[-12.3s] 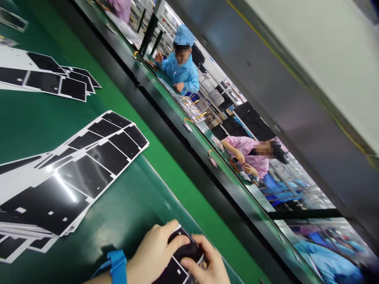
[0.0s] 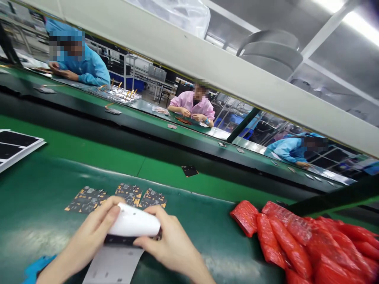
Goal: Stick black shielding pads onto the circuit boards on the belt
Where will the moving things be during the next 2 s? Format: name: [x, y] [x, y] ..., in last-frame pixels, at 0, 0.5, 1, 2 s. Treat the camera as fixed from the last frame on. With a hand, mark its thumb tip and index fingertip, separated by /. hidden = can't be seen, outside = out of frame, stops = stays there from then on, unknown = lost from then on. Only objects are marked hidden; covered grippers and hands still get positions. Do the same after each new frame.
black shielding pad: [121, 240] [138, 226] [140, 222] [139, 217]
left hand: [122, 205]/[125, 204] [140, 202]/[129, 217] [141, 212]/[137, 221] [136, 201]/[139, 213]
right hand: [134, 248]/[139, 219] [146, 225]/[146, 210] [149, 220]/[145, 214] [156, 211]/[148, 212]

